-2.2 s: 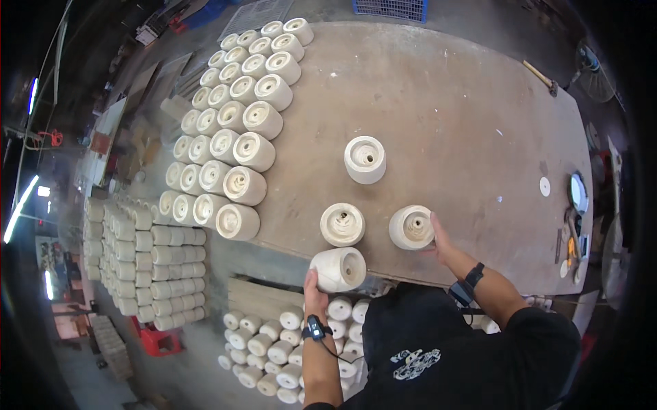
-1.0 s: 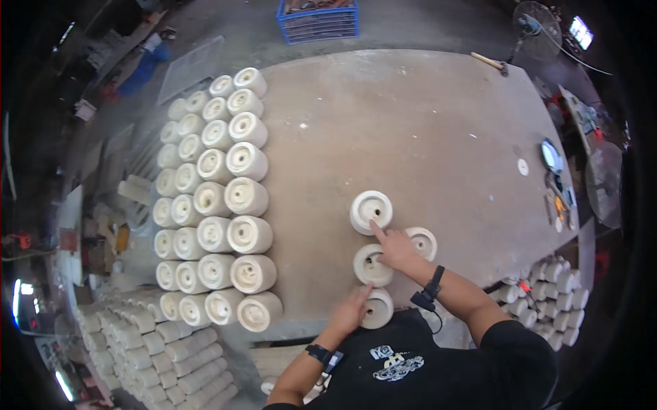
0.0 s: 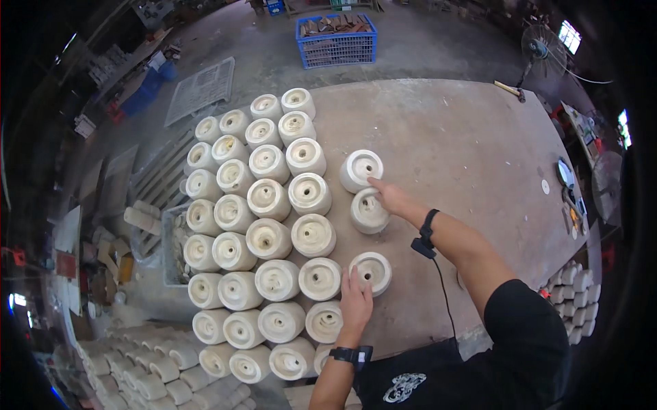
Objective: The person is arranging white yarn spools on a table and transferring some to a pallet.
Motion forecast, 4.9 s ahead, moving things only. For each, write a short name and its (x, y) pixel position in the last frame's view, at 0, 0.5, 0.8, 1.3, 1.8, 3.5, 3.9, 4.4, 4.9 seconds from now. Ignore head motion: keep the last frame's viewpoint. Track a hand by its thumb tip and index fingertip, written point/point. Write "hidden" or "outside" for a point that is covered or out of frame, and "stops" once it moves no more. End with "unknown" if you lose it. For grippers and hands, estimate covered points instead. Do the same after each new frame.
white cylindrical spool: (361, 171) (353, 161) (353, 161) (353, 161) (335, 118) (328, 103) stops
white cylindrical spool: (370, 210) (376, 193) (376, 193) (376, 193) (345, 144) (344, 138) (339, 129) (331, 127) (331, 127)
white cylindrical spool: (370, 274) (371, 279) (382, 268) (372, 230) (356, 187) (357, 174) (341, 164) (346, 168) (344, 168)
left hand: (369, 285)/(352, 269) (341, 304)/(323, 282) (336, 303)/(325, 280) (336, 305)/(324, 283) (341, 308)/(328, 287) (343, 310)/(332, 288) (343, 311)/(331, 289) (344, 315)/(330, 296) (342, 321)/(328, 299)
right hand: (375, 196)/(371, 178) (375, 289)/(380, 289) (384, 275)/(384, 271) (373, 239)/(370, 240) (354, 195)/(352, 197) (361, 178)/(359, 186) (347, 168)/(348, 181) (367, 147)/(363, 145) (364, 156)/(352, 155)

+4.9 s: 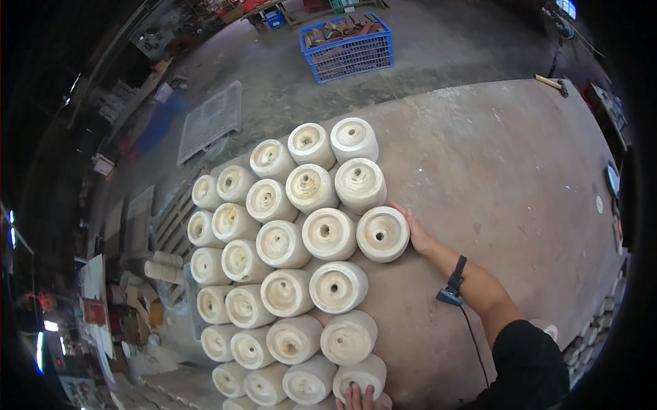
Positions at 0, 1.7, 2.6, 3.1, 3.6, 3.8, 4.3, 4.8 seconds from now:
white cylindrical spool: (383, 234) (374, 244) (375, 234) (369, 233) (373, 234) (380, 242) stops
white cylindrical spool: (545, 331) (545, 331) (545, 331) (545, 331) (545, 331) (545, 331) (532, 338) (421, 292)
left hand: (382, 406)/(367, 388) (390, 399)/(376, 383) (399, 399)/(384, 382) (392, 400)/(377, 383) (381, 398)/(366, 381) (377, 396)/(363, 378) (376, 391)/(362, 374) outside
right hand: (408, 212)/(391, 206) (393, 228)/(388, 197) (394, 247)/(407, 194) (382, 250)/(395, 198) (374, 262)/(389, 209) (429, 278)/(437, 239) (532, 345)/(528, 339) (425, 277)/(420, 275)

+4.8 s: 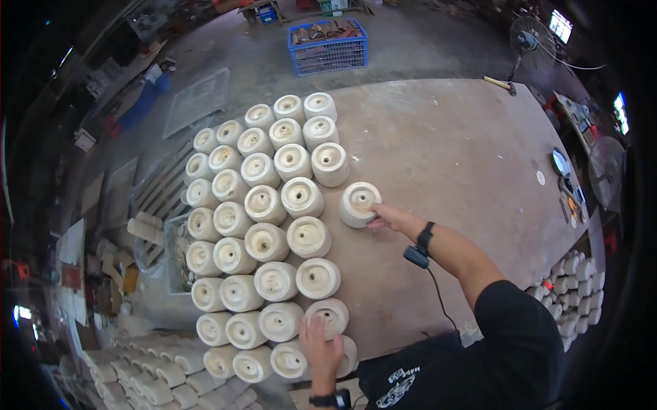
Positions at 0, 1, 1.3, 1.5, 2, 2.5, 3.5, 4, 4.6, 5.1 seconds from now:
white cylindrical spool: (360, 204) (338, 202) stops
white cylindrical spool: hidden hidden hidden hidden outside outside outside outside (439, 331) (426, 306)
white cylindrical spool: hidden hidden hidden hidden outside outside outside (449, 409) (457, 281) (447, 245)
left hand: (335, 336)/(322, 320) (368, 369)/(362, 359) (404, 384)/(394, 380) (425, 388)/(415, 387) (488, 374)/(488, 373) (472, 396)/(467, 401) outside outside (408, 343)/(407, 330) (431, 299)/(401, 302)
right hand: (368, 208)/(365, 211) (386, 269)/(385, 263) (425, 300)/(417, 290) (440, 309)/(432, 300) (453, 344)/(441, 341) (462, 348)/(443, 349) (441, 408)/outside (436, 403)/(440, 402) (455, 260)/(444, 271) (443, 247)/(436, 231)

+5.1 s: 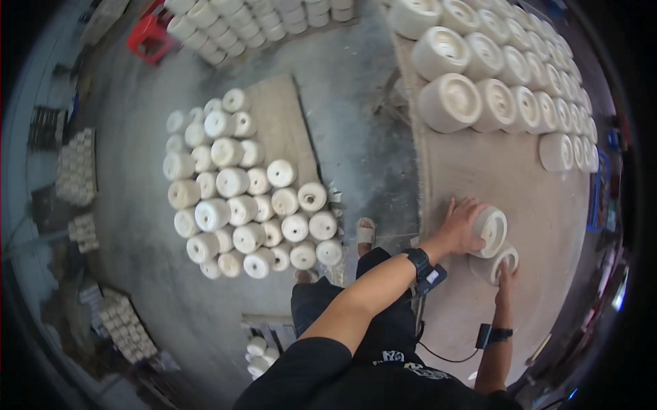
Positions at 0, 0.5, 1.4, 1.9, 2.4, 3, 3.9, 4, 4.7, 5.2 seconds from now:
white cylindrical spool: (259, 263) (259, 263) (266, 266) (373, 276) (463, 301) (464, 302) (468, 292) stops
white cylindrical spool: (328, 252) (328, 252) (344, 254) (427, 312) (488, 309) (495, 309) hidden hidden (488, 314) (488, 314)
white cylindrical spool: (249, 238) (249, 238) (249, 238) (249, 238) (249, 238) (249, 238) (253, 235) (255, 232) (269, 263) (302, 324)
white cylindrical spool: (322, 225) (322, 225) (322, 225) (322, 225) (322, 225) (322, 225) (322, 225) (326, 223) (329, 267) (365, 347)
left hand: (483, 239)/(482, 202) (320, 243)/(298, 230) (271, 274)/(247, 262) (349, 261)/(363, 257) (472, 306)/(470, 274) (475, 281)/(474, 283) (270, 246)/(240, 233) (271, 245)/(241, 231) (263, 268)/(264, 257) (274, 307)/(294, 290)
right hand: (504, 259)/(512, 253) (344, 272)/(348, 239) (339, 265)/(367, 248) (438, 331)/(435, 308) (488, 309)/(495, 306) (482, 311)/(496, 296) (341, 255)/(344, 225) (336, 243)/(337, 211) (342, 270)/(346, 257) (398, 326)/(375, 319)

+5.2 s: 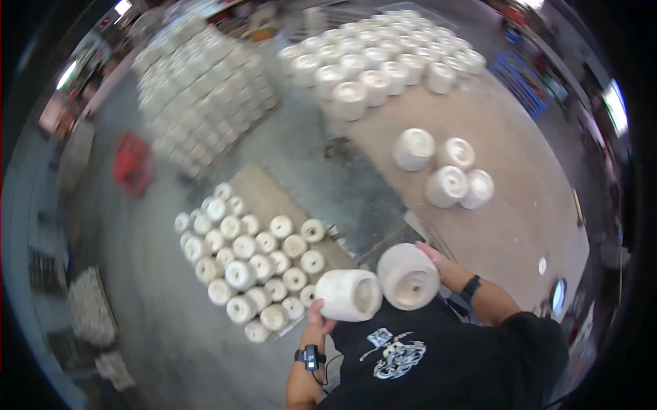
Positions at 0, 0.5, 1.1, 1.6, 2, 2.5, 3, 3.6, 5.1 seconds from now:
white cylindrical spool: (348, 295) (383, 259) (411, 247) (423, 250) (428, 243) (461, 239) (498, 235) stops
white cylindrical spool: (409, 276) (468, 234) (482, 216) (488, 208) (494, 203) stops
white cylindrical spool: (241, 309) (241, 309) (241, 309) (241, 309) (241, 309) (241, 309) (241, 309) (241, 309) (325, 381)
white cylindrical spool: (240, 275) (240, 275) (240, 275) (240, 275) (240, 275) (240, 275) (240, 275) (240, 275) (256, 283)
left hand: (319, 301)/(330, 289) (363, 258)/(365, 252) (397, 243)/(397, 243) (409, 247)/(410, 247) (409, 235)/(411, 238) (440, 233)/(438, 243) (350, 318)/(345, 325) (283, 324)/(254, 323) (319, 385)/(324, 386)
right hand: (417, 242)/(400, 255) (486, 221)/(470, 227) (478, 224)/(492, 203) (500, 211)/(495, 210) (474, 235)/(485, 205) (462, 261)/(475, 218) (492, 246)/(510, 223) (424, 252)/(417, 219) (269, 299)/(256, 274)

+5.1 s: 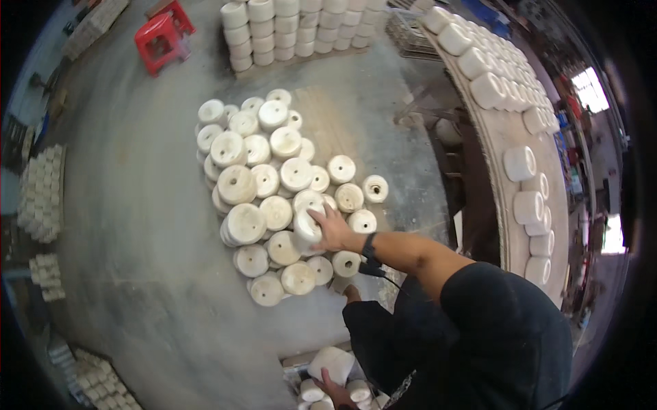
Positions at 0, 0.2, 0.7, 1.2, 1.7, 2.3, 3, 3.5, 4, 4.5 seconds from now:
white cylindrical spool: (331, 366) (328, 340) (450, 284) (501, 268) (513, 257) (516, 262) (543, 264) (530, 252) (536, 251) (530, 246)
white cylindrical spool: (311, 222) (374, 271) (482, 277) (510, 282) (507, 307) (504, 298) (536, 295) stops
left hand: (323, 370)/(320, 371) (316, 347)/(304, 340) (420, 283)/(421, 263) (494, 240)/(495, 248) (510, 230)/(507, 240) (515, 237)/(506, 245) (523, 242)/(516, 252) (452, 266)/(438, 262) (351, 324)/(321, 327) (317, 287)/(284, 269)
right hand: (314, 248)/(309, 209) (375, 266)/(376, 250) (496, 258)/(478, 264) (521, 276)/(508, 270) (518, 312)/(506, 302) (510, 302)/(506, 301) (526, 289)/(543, 256) (519, 263)/(532, 237) (521, 261)/(535, 240) (463, 293)/(468, 255)

